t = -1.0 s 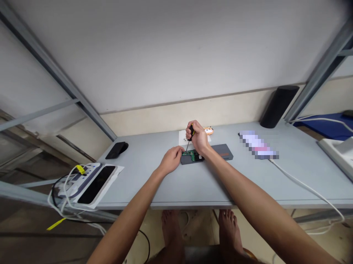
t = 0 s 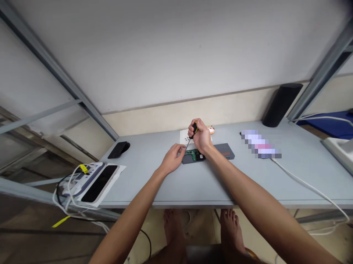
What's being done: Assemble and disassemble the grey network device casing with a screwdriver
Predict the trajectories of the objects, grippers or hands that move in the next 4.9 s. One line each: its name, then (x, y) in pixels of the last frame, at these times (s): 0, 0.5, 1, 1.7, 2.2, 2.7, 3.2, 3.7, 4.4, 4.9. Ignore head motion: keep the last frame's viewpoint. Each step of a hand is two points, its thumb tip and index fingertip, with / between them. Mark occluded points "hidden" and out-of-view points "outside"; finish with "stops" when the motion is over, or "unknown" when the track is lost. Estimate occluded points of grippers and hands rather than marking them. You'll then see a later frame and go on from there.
black and yellow screwdriver: (193, 133) (206, 124) (220, 121) (219, 126) (217, 133) (215, 133) (214, 134) (213, 136) (211, 137) (208, 136)
green circuit board: (194, 154) (194, 154) (194, 154) (195, 154) (195, 151) (203, 163) (204, 166) stops
grey casing base plate: (189, 158) (189, 158) (189, 158) (189, 158) (191, 154) (195, 150) (195, 155) (192, 152) stops
grey casing cover with orange lettering: (224, 151) (224, 151) (224, 151) (224, 151) (219, 150) (215, 147) (214, 148) (211, 149) stops
left hand: (184, 150)/(186, 150) (184, 150)/(185, 152) (192, 138)/(193, 140) (200, 161)/(199, 145) (199, 158)/(198, 142) (207, 172)/(208, 155) (200, 159)/(202, 151) (182, 150)/(184, 147) (180, 147)/(182, 146) (180, 147)/(183, 146)
right hand: (194, 117)/(193, 125) (207, 108)/(203, 118) (214, 118)/(212, 121) (212, 129)/(212, 130) (208, 142)/(209, 138) (205, 140)/(207, 137) (204, 140)/(207, 138) (203, 140)/(206, 142) (203, 140)/(206, 142) (201, 138)/(201, 140)

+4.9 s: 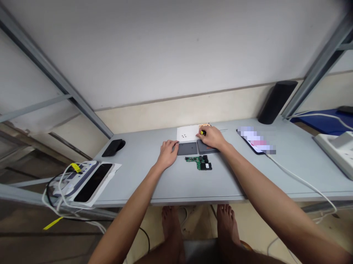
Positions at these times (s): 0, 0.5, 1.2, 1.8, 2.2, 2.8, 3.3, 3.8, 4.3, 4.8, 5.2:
black and yellow screwdriver: (205, 133) (205, 133) (206, 133) (206, 132) (206, 136) (209, 135) stops
left hand: (177, 144)/(180, 144) (177, 144)/(180, 144) (176, 145)/(179, 144) (178, 143)/(180, 143) (178, 146)/(179, 143) (176, 148)/(177, 147) (176, 148)/(177, 148) (177, 144)/(179, 145) (181, 146)/(180, 142) (185, 153)/(185, 146) (184, 155)/(185, 145)
right hand: (198, 135)/(198, 137) (200, 134)/(200, 136) (200, 134)/(200, 136) (203, 132)/(201, 133) (199, 135)/(200, 140) (203, 133)/(204, 137) (203, 135)/(204, 139) stops

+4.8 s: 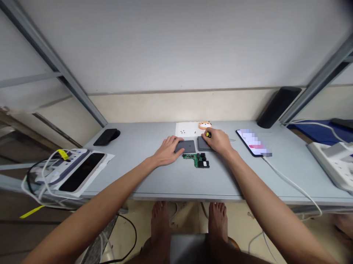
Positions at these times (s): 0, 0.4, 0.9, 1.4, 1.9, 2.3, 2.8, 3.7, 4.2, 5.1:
black and yellow screwdriver: (209, 135) (210, 135) (205, 153) (206, 139) (196, 144) (197, 145) (197, 145) (215, 129) (216, 130) (211, 128)
green circuit board: (199, 160) (199, 160) (197, 160) (194, 139) (187, 142) (187, 144) (187, 145) (190, 146) (189, 147) (191, 149)
left hand: (183, 149)/(183, 142) (182, 151)/(184, 141) (180, 150)/(182, 138) (177, 147)/(179, 135) (171, 144)/(175, 143) (172, 145)/(176, 143) (173, 144)/(177, 142) (189, 150)/(191, 141) (194, 152)/(197, 141) (193, 155)/(195, 144)
right hand: (204, 134)/(204, 138) (204, 135)/(204, 138) (194, 155)/(195, 155) (196, 147)/(194, 142) (187, 148)/(187, 144) (187, 150)/(189, 147) (186, 150)/(189, 148) (209, 125)/(205, 124) (226, 117)/(217, 127) (211, 123)/(209, 125)

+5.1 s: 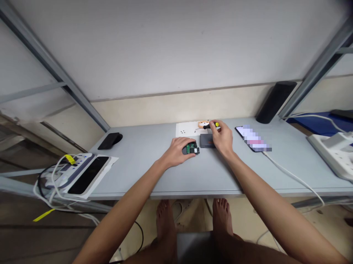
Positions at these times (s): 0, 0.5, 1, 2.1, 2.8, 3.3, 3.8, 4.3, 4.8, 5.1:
black and yellow screwdriver: (210, 126) (209, 126) (208, 126) (211, 124) (215, 119) (214, 120) (209, 118) (208, 122) (215, 121) (208, 120)
right hand: (210, 121)/(208, 124) (209, 122)/(207, 124) (208, 122)/(206, 124) (214, 119)/(211, 122) (219, 107)/(215, 117) (222, 111)/(216, 120) (219, 106)/(212, 117) (219, 113)/(211, 122) (224, 112)/(217, 120) (215, 111)/(211, 119)

